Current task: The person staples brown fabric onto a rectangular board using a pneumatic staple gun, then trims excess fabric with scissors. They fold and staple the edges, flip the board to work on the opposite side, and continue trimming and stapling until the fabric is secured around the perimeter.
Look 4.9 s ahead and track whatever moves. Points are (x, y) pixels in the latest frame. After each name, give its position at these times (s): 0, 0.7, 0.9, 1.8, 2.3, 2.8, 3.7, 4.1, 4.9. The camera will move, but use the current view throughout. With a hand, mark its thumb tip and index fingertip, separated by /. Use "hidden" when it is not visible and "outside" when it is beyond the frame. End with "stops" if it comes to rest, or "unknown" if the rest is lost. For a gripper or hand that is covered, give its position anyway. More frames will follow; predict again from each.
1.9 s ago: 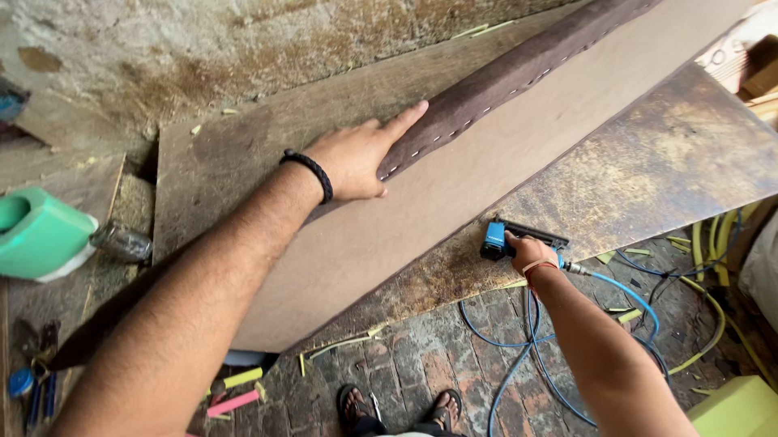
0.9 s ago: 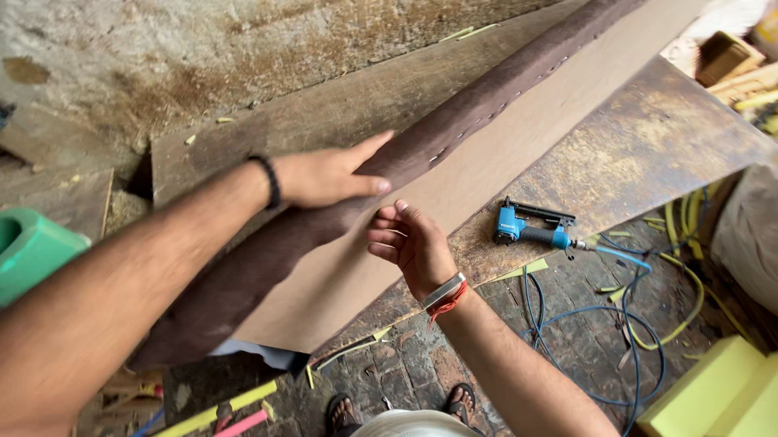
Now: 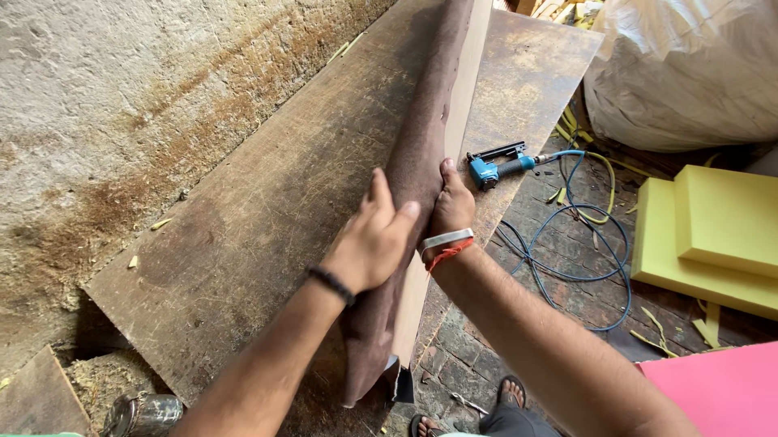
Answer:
long board covered in brown fabric: (423, 170) (422, 183) (419, 179) (420, 176) (436, 164) (455, 108) (459, 88) (464, 99) (456, 131)
blue pneumatic staple gun: (498, 166) (498, 166) (498, 166) (498, 166) (498, 166) (492, 165) (478, 138) (478, 161) (466, 200)
left hand: (407, 203)/(365, 174) (362, 241)/(358, 217) (394, 194)/(365, 162) (404, 179)/(375, 131) (401, 195)/(392, 122) (380, 205)/(371, 128) (385, 194)/(386, 113) (385, 192)/(394, 109) (379, 233)/(347, 163)
right hand: (452, 161)/(423, 164) (446, 166)/(420, 172) (436, 170)/(410, 170) (431, 171)/(404, 171) (401, 180)/(394, 207) (486, 203)/(477, 160) (459, 160)/(454, 154) (462, 187)/(455, 177) (455, 223)/(444, 209)

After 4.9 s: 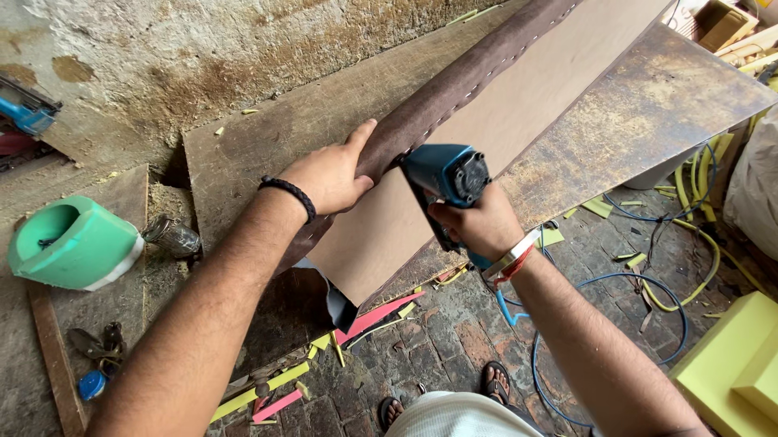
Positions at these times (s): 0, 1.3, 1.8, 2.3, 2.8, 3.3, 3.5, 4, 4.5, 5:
long board covered in brown fabric: (480, 127) (471, 145) (472, 127) (462, 124) (475, 119) (511, 133) (537, 176) (530, 197) (536, 222) (556, 226)
blue pneumatic staple gun: (447, 192) (395, 248) (454, 226) (477, 191) (539, 205) (636, 203) (700, 213) (624, 245) (493, 228) (473, 228)
left hand: (367, 187)/(369, 116) (372, 154)/(376, 122) (369, 157)/(371, 126) (370, 161)/(366, 128) (414, 164)/(374, 137) (493, 197)/(495, 132) (530, 272)/(544, 201) (442, 312)/(464, 279) (355, 220)/(339, 203) (465, 165)/(449, 149)
right hand: (436, 210)/(436, 194) (387, 273)/(397, 259) (440, 249)/(445, 207) (467, 214)/(466, 187) (521, 226)/(533, 234) (609, 217)/(613, 225) (663, 217)/(665, 218) (607, 260)/(611, 247) (483, 257)/(478, 219) (551, 225)/(565, 206)

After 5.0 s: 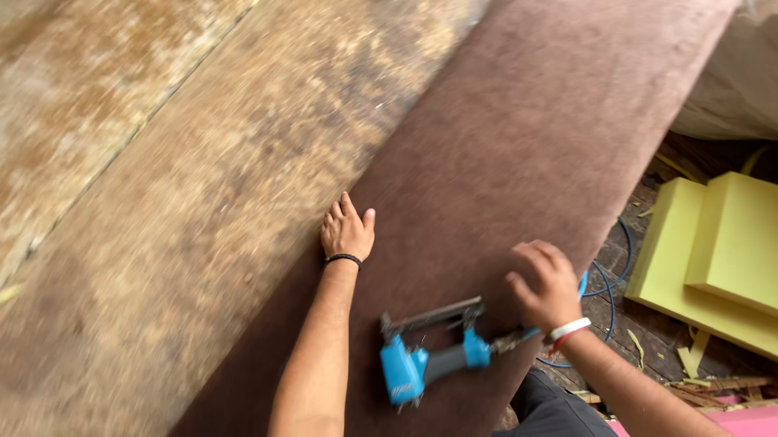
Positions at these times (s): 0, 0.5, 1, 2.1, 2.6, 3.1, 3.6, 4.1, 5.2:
left hand: (368, 210)/(337, 192) (470, 94)/(420, 71) (546, 2)/outside outside (494, 7)/outside (352, 214)/(320, 193) (372, 207)/(350, 190) (278, 403)/(242, 387) outside
right hand: (511, 277)/(519, 247) (603, 160)/(645, 164) (671, 42)/(714, 42) outside (648, 84)/(647, 55) (598, 123)/(598, 96) (508, 216)/(502, 183) (294, 240)/(293, 221) outside/(216, 422)

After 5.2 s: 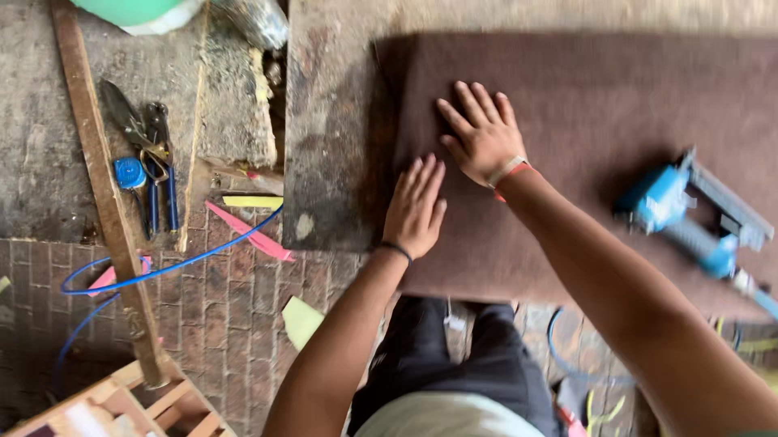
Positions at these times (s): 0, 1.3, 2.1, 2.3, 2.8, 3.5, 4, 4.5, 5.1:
long board covered in brown fabric: (656, 170) (656, 170) (656, 170) (656, 170) (656, 170) (677, 211) (680, 194) outside outside
blue pneumatic staple gun: (693, 216) (693, 216) (676, 243) (773, 279) outside outside outside outside outside
left hand: (443, 199)/(441, 160) (454, 269)/(434, 227) (602, 182)/(616, 134) (618, 177)/(631, 125) unknown
right hand: (445, 139)/(443, 98) (594, 324)/(618, 304) (630, 266)/(655, 251) (693, 287)/(720, 285) outside outside outside outside outside

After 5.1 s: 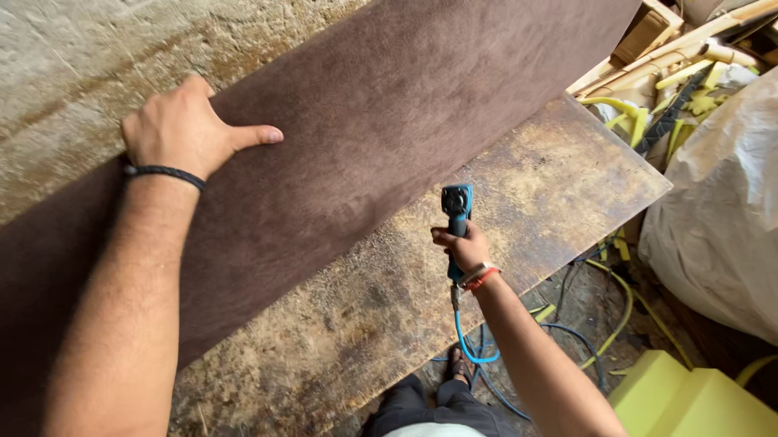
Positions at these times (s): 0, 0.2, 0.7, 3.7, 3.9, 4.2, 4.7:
long board covered in brown fabric: (322, 170) (328, 176) (349, 158) hidden hidden (274, 304) outside
blue pneumatic staple gun: (457, 225) (481, 264) (472, 273) (421, 278) (420, 328) (450, 364) outside
left hand: (272, 139)/(202, 108) (271, 148)/(200, 118) (245, 127)/(189, 109) unknown
right hand: (436, 229)/(443, 226) (456, 270)/(461, 268) (465, 303)/(472, 288) (422, 298)/(429, 280) (435, 334)/(440, 325) (458, 367)/(459, 350) (530, 434)/(512, 413)

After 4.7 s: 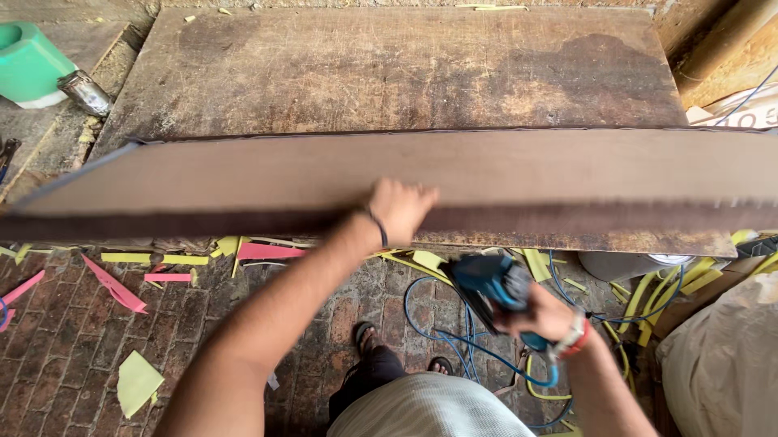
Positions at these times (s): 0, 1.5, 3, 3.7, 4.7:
long board covered in brown fabric: (425, 182) (328, 197) (320, 246) stops
blue pneumatic staple gun: (496, 295) (242, 193) (247, 214) stops
large metal scissors: hidden hidden (52, 181) (40, 222) (173, 216)
left hand: (405, 227)/(425, 194) (175, 270)/(168, 261) (55, 172)/(48, 171) (76, 185)/(83, 190) (187, 185)/(185, 187)
right hand: (499, 327)/(495, 309) (259, 222)/(271, 197) (98, 225)/(110, 223) (48, 228)/(60, 221) (161, 231)/(169, 254)

